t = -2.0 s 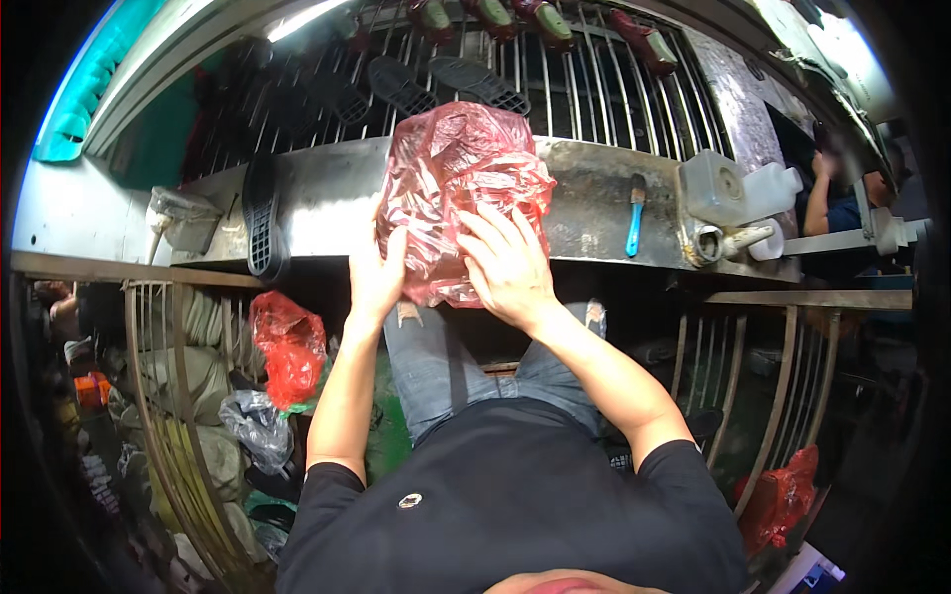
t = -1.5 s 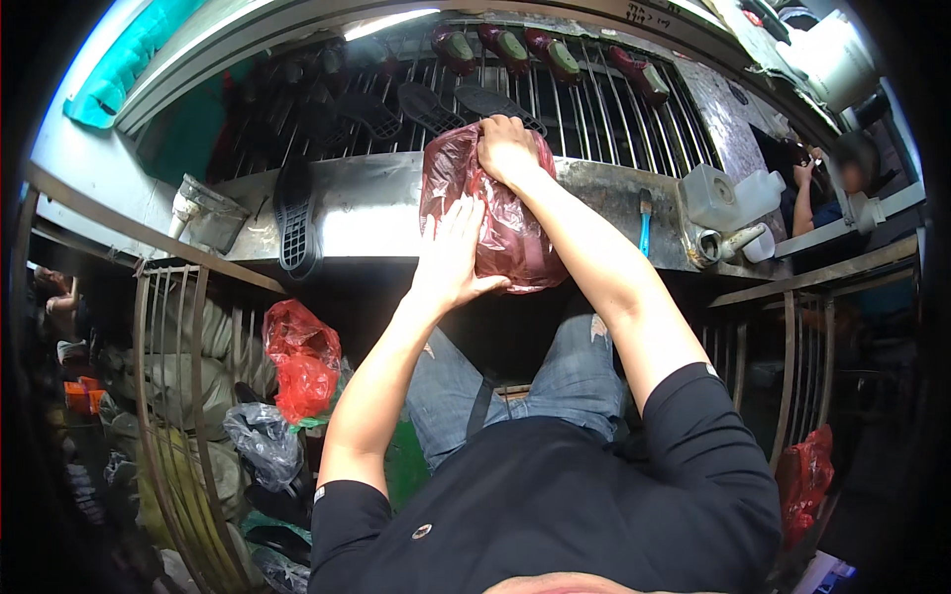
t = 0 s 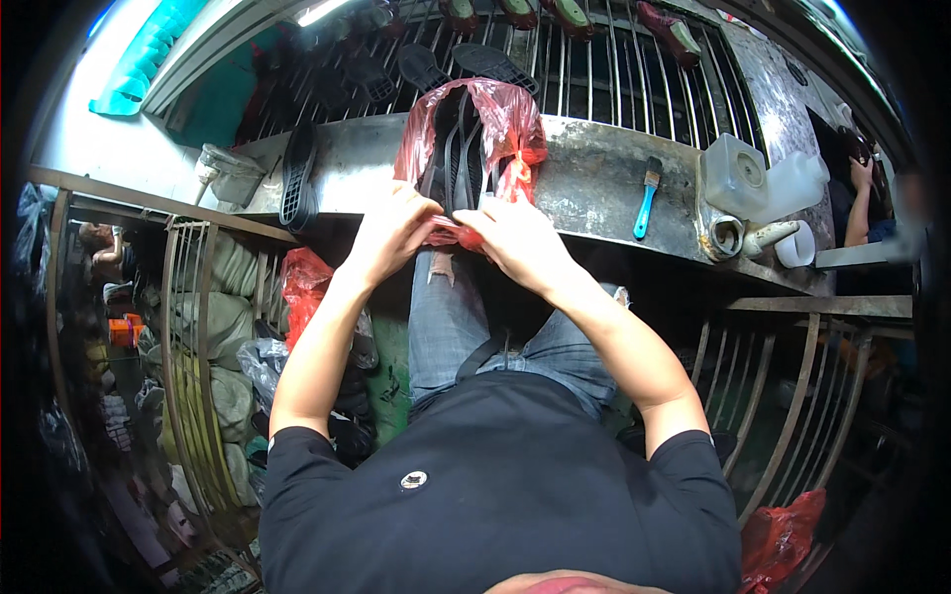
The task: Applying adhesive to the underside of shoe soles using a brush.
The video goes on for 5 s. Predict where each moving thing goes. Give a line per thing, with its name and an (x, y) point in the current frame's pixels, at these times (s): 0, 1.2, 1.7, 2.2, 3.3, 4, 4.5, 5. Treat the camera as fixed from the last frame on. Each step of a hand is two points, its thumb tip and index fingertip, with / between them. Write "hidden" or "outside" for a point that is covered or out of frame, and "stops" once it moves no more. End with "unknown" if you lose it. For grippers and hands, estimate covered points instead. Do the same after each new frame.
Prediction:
red plastic bag: (473, 160) (434, 235) (470, 153) (472, 186) (440, 240) (462, 272) (462, 272) (500, 267)
stack of black shoe soles: (461, 156) (364, 170) (417, 135) (429, 91) (429, 91) (443, 154) (449, 163) (471, 161)
left hand: (430, 228)/(430, 214) (356, 238)/(355, 226) (423, 135)/(423, 134) (379, 199)/(381, 199) (399, 290)/(399, 283) (399, 220)/(379, 187) (432, 255)/(410, 236) (495, 267)/(464, 240)
right hand: (479, 245)/(465, 213) (486, 277)/(502, 207) (507, 101)/(501, 110) (543, 183)/(549, 176) (536, 217)/(560, 196) (511, 213)/(537, 189) (527, 214)/(550, 178) (560, 219)/(565, 218)

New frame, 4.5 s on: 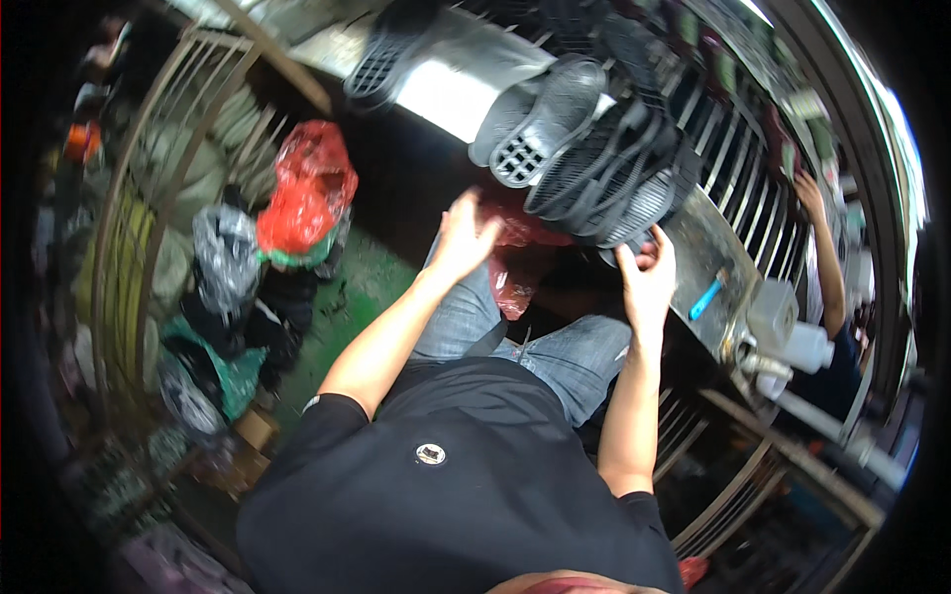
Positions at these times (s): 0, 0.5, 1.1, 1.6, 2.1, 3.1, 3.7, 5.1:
red plastic bag: (514, 252) (553, 269) (580, 287) (566, 287) (542, 295) hidden (612, 283) (612, 283)
black shoe sole: hidden hidden hidden hidden hidden (595, 253) (568, 187) (564, 237)
maroon shoe upper on a green last: (726, 81) (726, 81) (726, 81) (726, 81) (726, 81) (726, 81) (710, 63) (597, 294)
left hand: (496, 222)/(481, 188) (547, 265)/(529, 221) (561, 301)/(567, 284) (532, 246)/(534, 254) (535, 275)/(540, 287) (587, 277)/(581, 198) (519, 115)/(577, 113) (523, 180)/(582, 142)
right hand: (621, 248)/(654, 229) (657, 280)/(658, 279) (583, 283)/(577, 272) (571, 296)/(567, 284) (541, 312)/(538, 298) (580, 310)/(583, 272) (695, 64)/(725, 64) (570, 373)/(638, 330)

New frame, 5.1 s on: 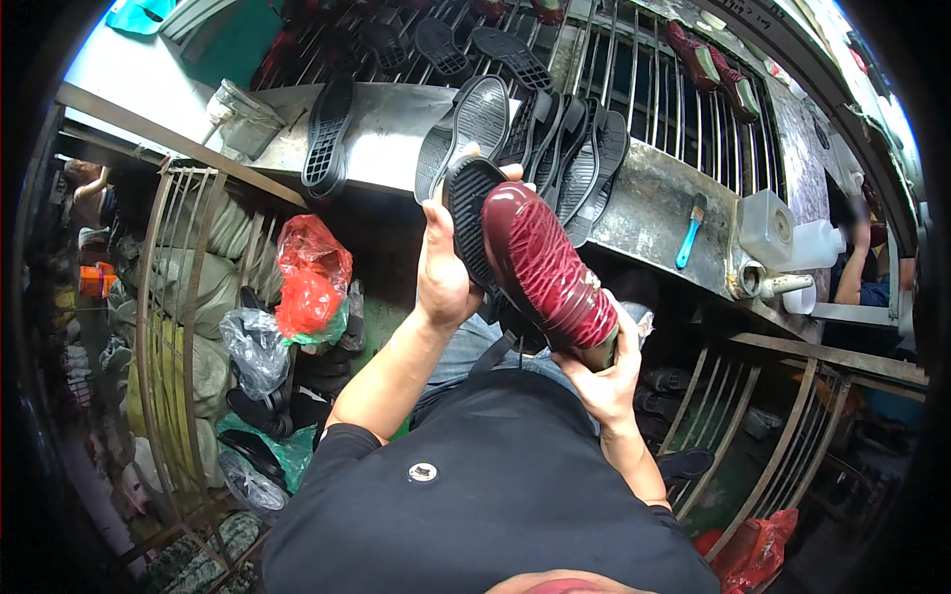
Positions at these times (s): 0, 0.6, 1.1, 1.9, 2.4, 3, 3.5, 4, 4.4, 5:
black shoe sole: (475, 230) (486, 234) (488, 235) (529, 257) (522, 274) (523, 250) (517, 258) (561, 264) (570, 268) (574, 276)
maroon shoe upper on a green last: (547, 272) (562, 245) (548, 237) (502, 280) (499, 264) (517, 259) (560, 247) (597, 247) (594, 253) (576, 250)
left hand: (411, 199)/(467, 148) (445, 194)/(496, 166) (524, 230)/(506, 173) (409, 196)/(444, 179) (376, 203)/(422, 196) (421, 215)/(414, 173) (526, 227)/(515, 171) (520, 114)/(588, 158) (551, 142)/(593, 158) (564, 193)/(567, 153)
right hand: (555, 355)/(603, 291) (539, 345)/(595, 286) (536, 341)/(593, 283) (600, 304)/(580, 258) (531, 354)/(532, 258) (522, 379)/(559, 281) (569, 378)/(585, 301) (633, 364)/(593, 327) (644, 363)/(598, 323) (658, 374)/(571, 331)

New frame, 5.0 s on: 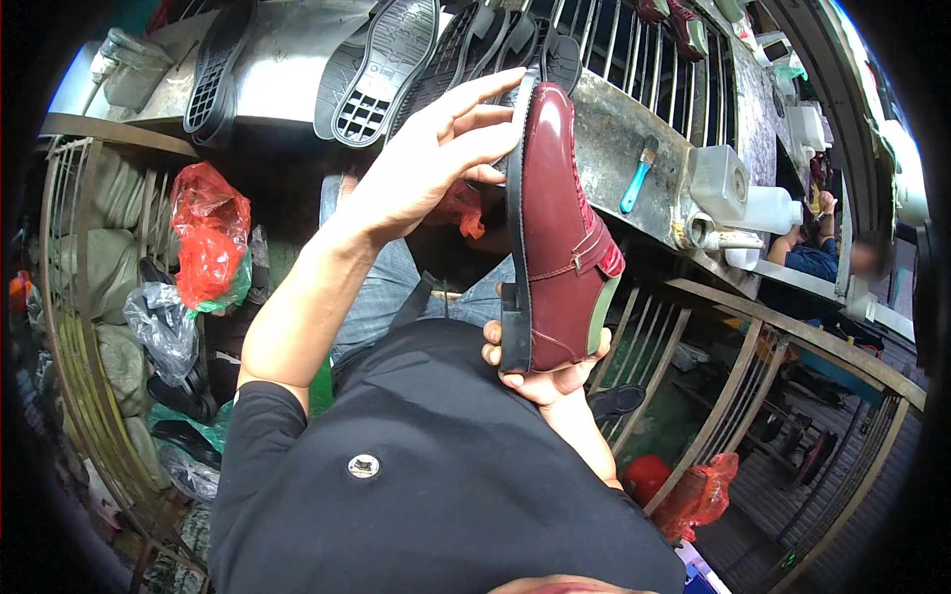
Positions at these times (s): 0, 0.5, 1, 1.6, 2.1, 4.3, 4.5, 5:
black shoe sole: (516, 230) (504, 236) (463, 200) (514, 203) (477, 237) (451, 249) (452, 244) (442, 231)
maroon shoe upper on a green last: (565, 238) (553, 239) (516, 217) (459, 242) (434, 267) (408, 270) (412, 265) (478, 202)
left hand: (515, 131)/(517, 79) (502, 133)/(506, 82) (443, 122)/(485, 83) (431, 156)/(435, 109) (341, 133)/(375, 127) (336, 121)/(369, 124) (333, 120)/(368, 118) (496, 120)/(459, 100)
right hand: (609, 340)/(505, 287) (604, 342)/(497, 294) (541, 364)/(536, 258) (471, 379)/(535, 268) (465, 392)/(530, 272) (461, 393)/(469, 249) (464, 390)/(469, 253) (463, 296)/(536, 188)

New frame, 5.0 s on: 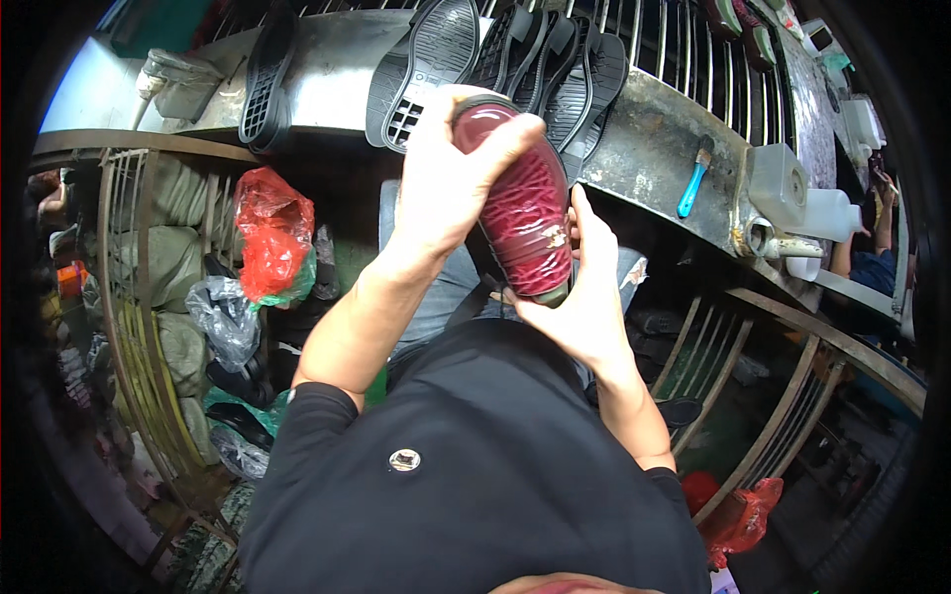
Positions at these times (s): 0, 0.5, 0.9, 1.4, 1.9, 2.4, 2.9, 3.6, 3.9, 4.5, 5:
black shoe sole: (487, 238) (581, 236) (582, 246) (584, 217) (583, 214) (582, 207) (580, 202) (540, 112) (480, 95) (497, 106) (462, 71)
maroon shoe upper on a green last: (523, 208) (618, 242) (622, 254) (623, 228) (618, 227) (616, 225) (611, 222) (636, 137) outside outside outside
left hand: (533, 126)/(498, 107) (556, 128)/(599, 128) (582, 191)/(589, 149) (557, 250)/(580, 190) (565, 245)/(579, 189) (562, 236)/(581, 193) (552, 216)/(579, 184) (514, 120)/(531, 87) (424, 83)/(463, 59) (430, 86)/(473, 64) (426, 71)/(463, 43)
right hand: (511, 300)/(582, 193) (648, 303)/(598, 230) (665, 281)/(590, 238) (657, 263)/(618, 221) (644, 260)/(611, 217) (634, 253)/(608, 215) (640, 240)/(608, 212) (645, 152)/(642, 123) outside outside (683, 195)/(713, 182)

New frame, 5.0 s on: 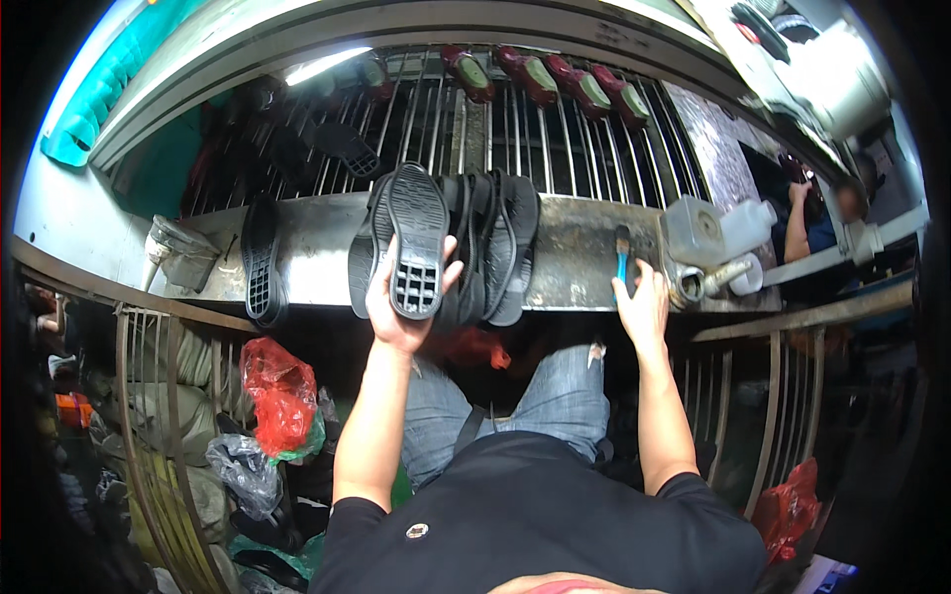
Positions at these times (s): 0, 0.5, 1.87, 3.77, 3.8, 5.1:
red plastic bag: (475, 349) (475, 349) (314, 394) (384, 393) stops
black shoe sole: (416, 241) (398, 240) (480, 204) (566, 339) stops
blue-handled brush: (623, 258) (662, 269) (567, 284) (719, 318) stops
left hand: (390, 254)/(412, 224) (378, 254)/(409, 226) (287, 408)/(290, 397) (531, 348)/(553, 341) (528, 347)/(551, 341) (521, 346)/(548, 338)
right hand: (618, 283)/(640, 260) (641, 260)/(648, 250) (596, 254)/(600, 239) (704, 312)/(709, 306) stops

